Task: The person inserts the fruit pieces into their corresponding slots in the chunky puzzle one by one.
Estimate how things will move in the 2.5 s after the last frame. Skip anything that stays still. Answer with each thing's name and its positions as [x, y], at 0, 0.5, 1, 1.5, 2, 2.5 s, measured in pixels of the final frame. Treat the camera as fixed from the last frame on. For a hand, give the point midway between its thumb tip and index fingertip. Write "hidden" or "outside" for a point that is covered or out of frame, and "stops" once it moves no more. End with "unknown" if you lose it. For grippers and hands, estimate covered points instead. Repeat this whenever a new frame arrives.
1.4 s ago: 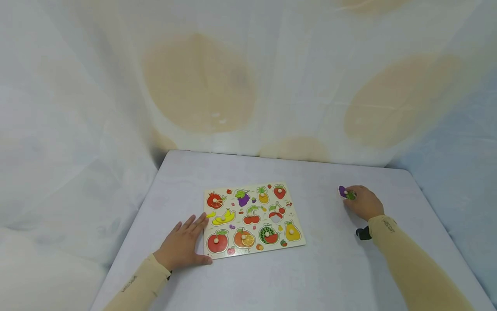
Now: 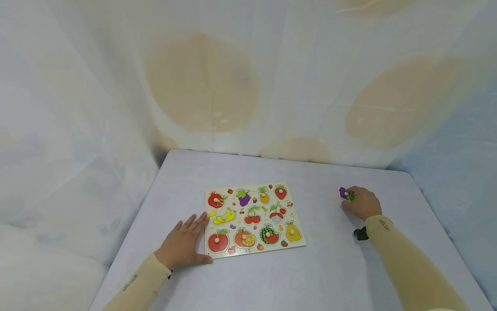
purple grape puzzle piece: [347, 194] [348, 194] [343, 192] [328, 189] [296, 190] hidden
right hand: [347, 197] [347, 197] [341, 195] [328, 193] [296, 193] unknown

